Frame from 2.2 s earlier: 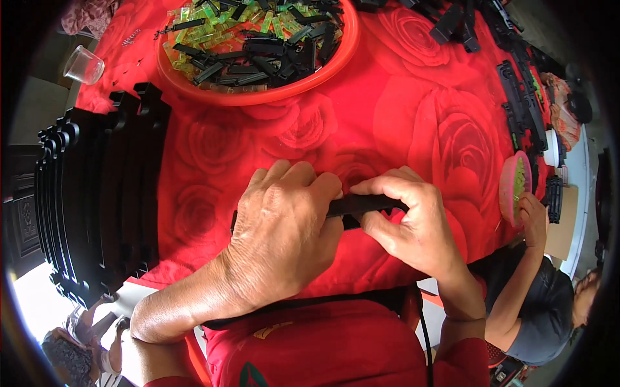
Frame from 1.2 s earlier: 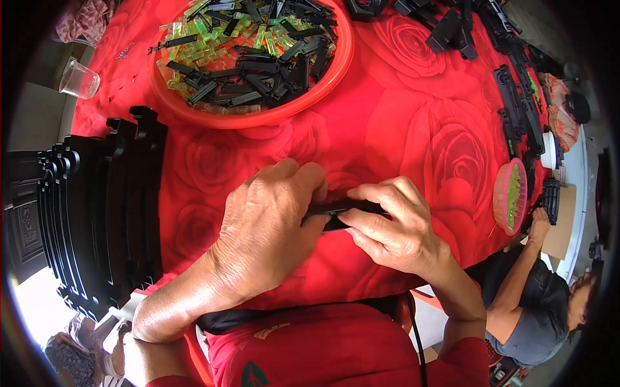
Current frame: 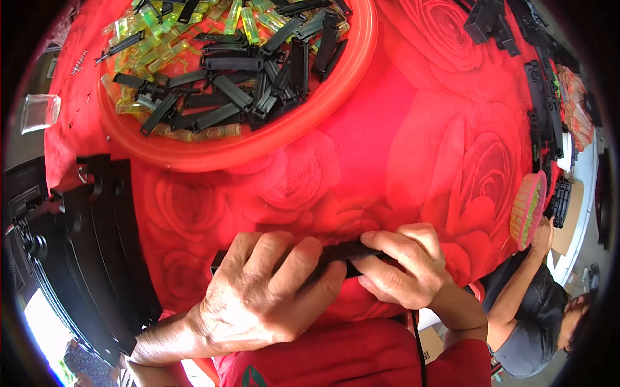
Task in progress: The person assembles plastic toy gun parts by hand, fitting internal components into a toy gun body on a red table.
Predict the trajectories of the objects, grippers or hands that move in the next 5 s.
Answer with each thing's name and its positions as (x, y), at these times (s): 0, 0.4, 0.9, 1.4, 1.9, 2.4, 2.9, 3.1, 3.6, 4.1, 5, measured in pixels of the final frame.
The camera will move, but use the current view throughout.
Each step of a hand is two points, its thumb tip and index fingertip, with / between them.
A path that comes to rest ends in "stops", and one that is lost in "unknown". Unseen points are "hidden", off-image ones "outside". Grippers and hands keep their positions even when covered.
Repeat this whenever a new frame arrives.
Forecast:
long black plastic toy gun part: (316, 258) (313, 268) (310, 259) (313, 264) (316, 268) (329, 248) (332, 248) (330, 245) (335, 249) (324, 256) (324, 270)
left hand: (307, 285)/(331, 267) (308, 290)/(334, 271) (302, 283)/(326, 264) (306, 290)/(326, 274) (353, 368)/(369, 360) outside outside outside (408, 381)/(422, 365) (329, 265)/(331, 244) (318, 277)/(324, 255)
right hand: (363, 263)/(357, 256) (367, 275)/(354, 265) (360, 264)/(352, 256) (363, 273)/(354, 264) (356, 277)/(352, 280) (362, 261)/(365, 261) (363, 261)/(365, 261) (363, 261)/(363, 260) (364, 267)/(366, 267) (353, 254)/(351, 256) (359, 276)/(347, 268)

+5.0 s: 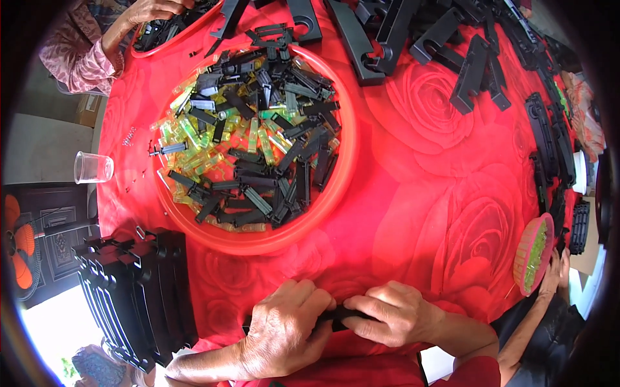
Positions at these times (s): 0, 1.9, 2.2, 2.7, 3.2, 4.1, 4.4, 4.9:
long black plastic toy gun part: (327, 318) (319, 303) (330, 304) (304, 312) (304, 302) (309, 310) stops
left hand: (322, 323)/(326, 307) (318, 314)/(314, 292) (316, 318)/(321, 301) (314, 319)/(311, 306) (308, 310)/(307, 291) (311, 317)/(312, 299) (312, 317)/(314, 300) (319, 316)/(312, 306)
right hand: (356, 324)/(346, 318) (327, 316)/(349, 243) (337, 310)/(350, 243) (351, 302)/(339, 288) (347, 304)/(341, 290) (353, 312)/(347, 294) (349, 311)/(346, 296) (347, 311)/(349, 300)

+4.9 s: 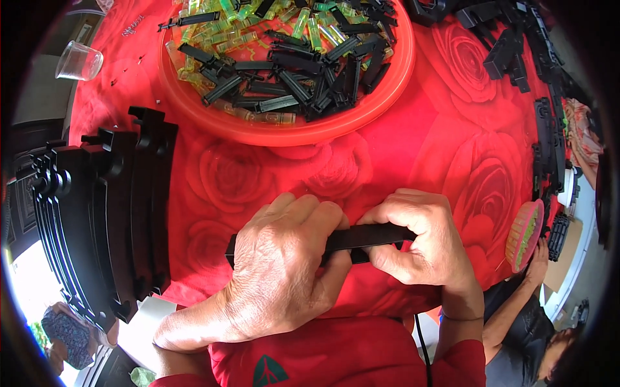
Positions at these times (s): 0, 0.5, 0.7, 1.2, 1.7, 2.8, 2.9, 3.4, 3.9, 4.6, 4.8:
long black plastic toy gun part: (325, 243) (324, 245) (320, 241) (323, 250) (343, 243) (349, 239) (350, 239) (348, 239) (345, 237) (375, 257) (338, 247)
left hand: (335, 252)/(331, 236) (332, 256)/(329, 239) (329, 254)/(328, 235) (311, 264)/(304, 245) (336, 249)/(328, 225) (345, 244)/(342, 211) (344, 245)/(341, 213) (345, 248)/(340, 217) (343, 249)/(337, 220) (359, 264)/(381, 242) (327, 267)/(339, 239)
right hand: (368, 248)/(372, 233) (371, 256)/(366, 232) (367, 246)/(368, 228) (338, 283)/(353, 252) (327, 296)/(364, 254) (340, 272)/(362, 240) (340, 274)/(361, 241) (337, 282)/(359, 245) (340, 284)/(360, 246) (403, 246)/(403, 205) (388, 253)/(414, 236)

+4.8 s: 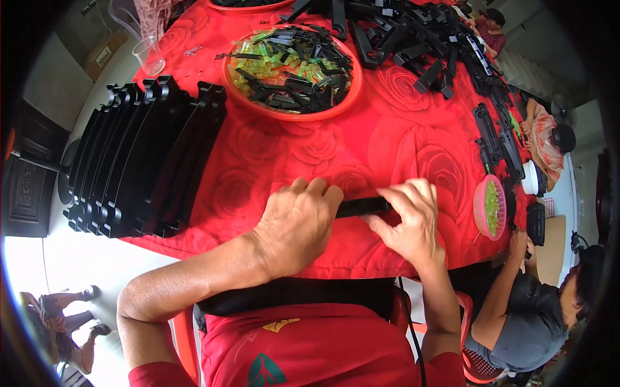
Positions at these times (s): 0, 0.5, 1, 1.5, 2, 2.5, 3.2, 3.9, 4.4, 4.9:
long black plastic toy gun part: (327, 210) (327, 210) (328, 218) (327, 219) (325, 217) (331, 212) (318, 230) (312, 241) (313, 242) (318, 240)
left hand: (321, 225)/(328, 197) (324, 209)/(321, 187) (318, 228)/(316, 206) (319, 229)/(315, 203) (317, 225)/(314, 204) (336, 226)/(315, 176) (314, 240)/(330, 200) (312, 246)/(317, 237) (314, 247)/(320, 233) (322, 245)/(326, 231)
right hand: (367, 220)/(382, 195) (326, 262)/(353, 251) (316, 265)/(338, 216) (321, 260)/(339, 216) (320, 261)/(337, 216) (324, 260)/(344, 217) (347, 215)/(359, 166) (352, 245)/(350, 239) (349, 245)/(343, 241) (356, 245)/(347, 239)

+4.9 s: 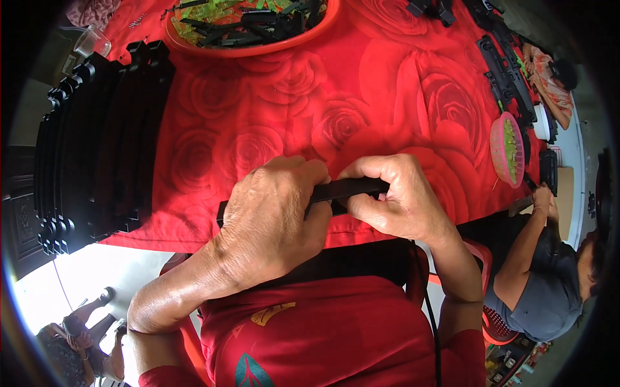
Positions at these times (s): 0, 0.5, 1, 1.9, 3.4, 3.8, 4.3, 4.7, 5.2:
long black plastic toy gun part: (308, 198) (331, 197) (325, 180) (324, 169) (331, 186) (330, 182) (326, 184) (323, 183) (321, 177)
left hand: (313, 206)/(316, 186) (347, 170)/(334, 220) (333, 169)/(339, 178) (352, 178)/(325, 168) (352, 191)/(328, 183) (340, 199)/(314, 174) (330, 195)/(309, 188) (329, 197)/(310, 179) (320, 215)/(322, 173)
right hand: (357, 200)/(346, 193) (371, 171)/(366, 128) (334, 207)/(322, 120) (316, 194)/(343, 102) (317, 215)/(349, 144) (324, 199)/(341, 128) (331, 208)/(326, 158) (353, 185)/(338, 158) (330, 148)/(327, 116)

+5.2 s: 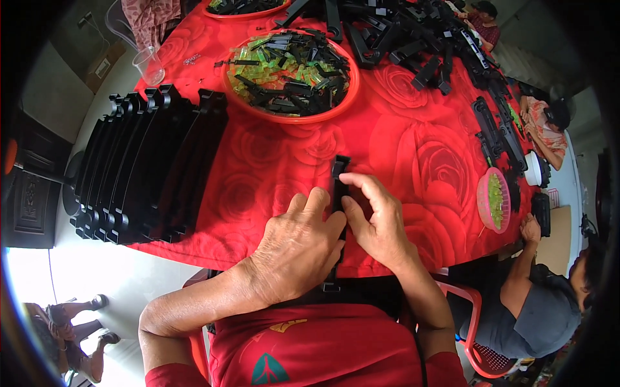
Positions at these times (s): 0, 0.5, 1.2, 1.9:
long black plastic toy gun part: (337, 223) (332, 221) (340, 209) (342, 211)
left hand: (333, 251)/(338, 219) (331, 235)/(324, 211) (335, 219)/(330, 195) (333, 221)/(331, 193)
right hand: (345, 202)/(346, 177) (318, 270)/(336, 240) (329, 248)/(349, 216) (331, 248)/(349, 219)

